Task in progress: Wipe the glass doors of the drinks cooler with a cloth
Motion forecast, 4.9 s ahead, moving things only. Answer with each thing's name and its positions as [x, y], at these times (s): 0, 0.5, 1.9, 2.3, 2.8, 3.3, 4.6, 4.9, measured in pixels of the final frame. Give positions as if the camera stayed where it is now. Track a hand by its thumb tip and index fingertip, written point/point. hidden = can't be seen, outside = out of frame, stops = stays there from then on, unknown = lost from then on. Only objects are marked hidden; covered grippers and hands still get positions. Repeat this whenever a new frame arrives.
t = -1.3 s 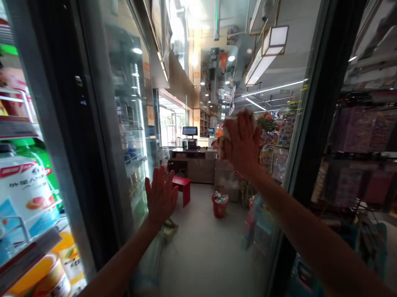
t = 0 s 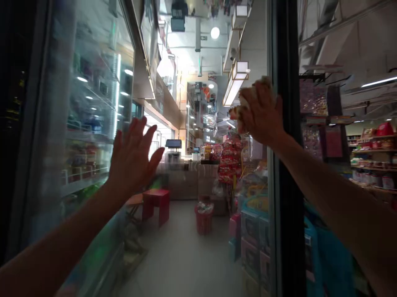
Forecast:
light-coloured cleaning cloth: [253, 104] [264, 127] [105, 154] [218, 178] [216, 188] [105, 195] [97, 106] [18, 86]
black-framed glass cooler door: [174, 157] [171, 168] [188, 182] [189, 179] [195, 181] [195, 183] [179, 168] [184, 156]
left hand: [161, 150]/[152, 125] [153, 159]/[146, 129] [133, 154]/[125, 131] [236, 198]/[249, 167] [233, 204]/[246, 172] [127, 207]/[126, 178] [107, 109]/[112, 85] [39, 77]/[35, 62]
right hand: [236, 126]/[235, 105] [251, 141]/[253, 111] [291, 179]/[289, 140] [274, 179]/[281, 140] [275, 181]/[283, 144] [269, 184]/[280, 146] [223, 220]/[215, 186] [228, 228]/[211, 196]

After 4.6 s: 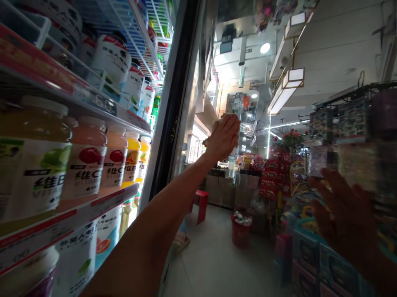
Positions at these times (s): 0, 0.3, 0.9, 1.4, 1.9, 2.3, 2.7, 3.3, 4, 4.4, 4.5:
light-coloured cleaning cloth: [222, 131] [185, 121] [221, 193] [240, 219] [262, 224] [265, 204] [280, 191] [355, 256] outside outside outside
black-framed glass cooler door: [279, 169] [282, 163] [282, 177] [279, 180] [275, 182] [268, 181] [271, 178] [272, 185] [261, 190] [259, 193] [263, 192]
left hand: [228, 133]/[230, 120] [194, 117]/[190, 109] [227, 203]/[230, 186] [245, 233]/[254, 220] [271, 241]/[279, 226] [285, 226]/[288, 207] [321, 219]/[319, 195] outside outside outside outside
right hand: [314, 204]/[315, 180] [317, 209]/[312, 185] [307, 216]/[299, 197] [271, 217]/[266, 196] [297, 230]/[297, 206] outside outside outside outside/[298, 296] outside/[268, 295] outside

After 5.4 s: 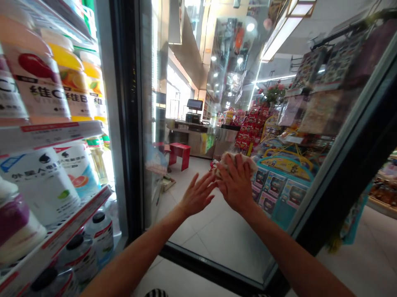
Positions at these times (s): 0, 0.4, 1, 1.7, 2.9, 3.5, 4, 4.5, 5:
light-coloured cleaning cloth: [237, 168] [193, 213] [170, 188] [163, 166] [287, 183] [306, 153] [263, 150] [278, 151] [249, 158]
black-framed glass cooler door: [239, 128] [240, 129] [236, 131] [238, 129] [232, 114] [234, 117] [241, 116] [242, 114] [245, 113]
left hand: [212, 194]/[216, 184] [174, 223]/[176, 212] [149, 195]/[145, 183] [151, 174]/[146, 160] [232, 182]/[237, 166] [226, 165]/[225, 148] [217, 155]/[214, 137] stops
right hand: [221, 177]/[219, 161] [188, 214]/[181, 206] [166, 200]/[158, 190] [158, 178]/[151, 167] [270, 190]/[271, 173] [272, 171]/[277, 151] [245, 168]/[244, 149] [259, 166]/[260, 146] [242, 167]/[237, 149]

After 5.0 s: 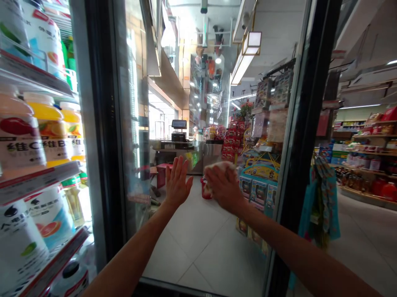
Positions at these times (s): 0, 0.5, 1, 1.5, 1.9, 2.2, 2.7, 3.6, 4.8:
light-coloured cleaning cloth: [220, 176] [204, 187] [198, 184] [207, 160] [214, 157] [155, 149] [150, 150] [205, 158] [205, 154]
black-framed glass cooler door: [211, 139] [215, 139] [216, 138] [216, 138] [215, 137] [215, 138] [216, 139] [221, 140] [218, 141]
left hand: [192, 177]/[187, 161] [175, 172]/[168, 157] [173, 172]/[168, 157] [190, 170]/[187, 153] [225, 168]/[229, 155] [174, 150]/[166, 138] [168, 150]/[161, 139] [207, 167]/[210, 155] [208, 166]/[212, 153]
right hand: [216, 184]/[209, 169] [203, 194]/[193, 182] [196, 193]/[186, 181] [200, 173]/[193, 159] [246, 158]/[250, 140] [251, 158]/[257, 140] [250, 159]/[257, 141] [241, 165]/[242, 148] [243, 165]/[245, 148]

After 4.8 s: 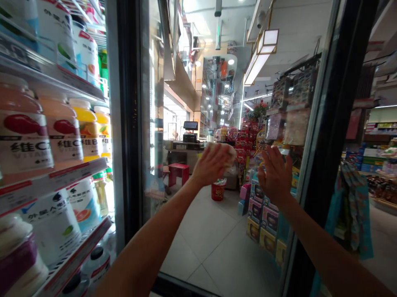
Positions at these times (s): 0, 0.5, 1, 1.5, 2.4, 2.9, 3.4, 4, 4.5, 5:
light-coloured cleaning cloth: [219, 155] [241, 159] [229, 160] [200, 151] [187, 135] [221, 130] [244, 131] [261, 116] [234, 109] [156, 120]
black-framed glass cooler door: [233, 142] [235, 143] [234, 142] [231, 141] [233, 140] [232, 139] [230, 139] [231, 130] [234, 129] [233, 133]
left hand: [222, 166]/[226, 154] [241, 172]/[249, 159] [229, 168]/[233, 155] [209, 161]/[208, 147] [199, 142]/[196, 129] [226, 140]/[229, 126] [241, 140]/[248, 126] [262, 126]/[271, 111] [238, 117]/[240, 104] [174, 122]/[168, 109]
right hand: [259, 168]/[262, 150] [259, 168]/[263, 150] [259, 168]/[263, 151] [258, 166]/[263, 147] [258, 153]/[265, 133] [268, 152]/[279, 132] [268, 151]/[278, 130] [285, 131]/[299, 107] [274, 131]/[284, 109] [258, 135]/[265, 114]

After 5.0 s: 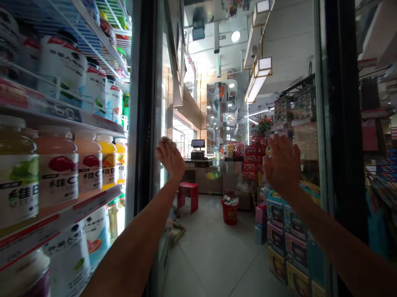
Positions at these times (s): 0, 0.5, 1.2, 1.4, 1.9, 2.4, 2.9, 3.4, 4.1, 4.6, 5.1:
light-coloured cleaning cloth: [167, 148] [173, 152] [199, 167] [222, 171] [238, 192] [227, 191] [185, 185] [161, 199] [179, 198] [178, 201] [177, 177]
black-framed glass cooler door: [239, 157] [237, 162] [238, 163] [237, 164] [238, 164] [237, 164] [237, 164] [238, 166] [238, 166] [234, 165] [232, 165]
left hand: [182, 149]/[177, 137] [186, 157]/[181, 148] [211, 173]/[208, 161] [233, 181]/[236, 168] [245, 200]/[251, 188] [234, 201]/[237, 187] [198, 190]/[192, 178] [173, 197]/[166, 187] [191, 201]/[185, 190] [191, 204]/[185, 191] [192, 181]/[185, 169]
right hand: [264, 158]/[268, 138] [262, 171]/[265, 151] [258, 178]/[258, 160] [259, 179]/[258, 161] [257, 189]/[257, 171] [274, 193]/[276, 174] [265, 204]/[265, 185] [248, 208]/[246, 190] [261, 206]/[262, 188] [262, 208]/[262, 189] [264, 208]/[263, 189]

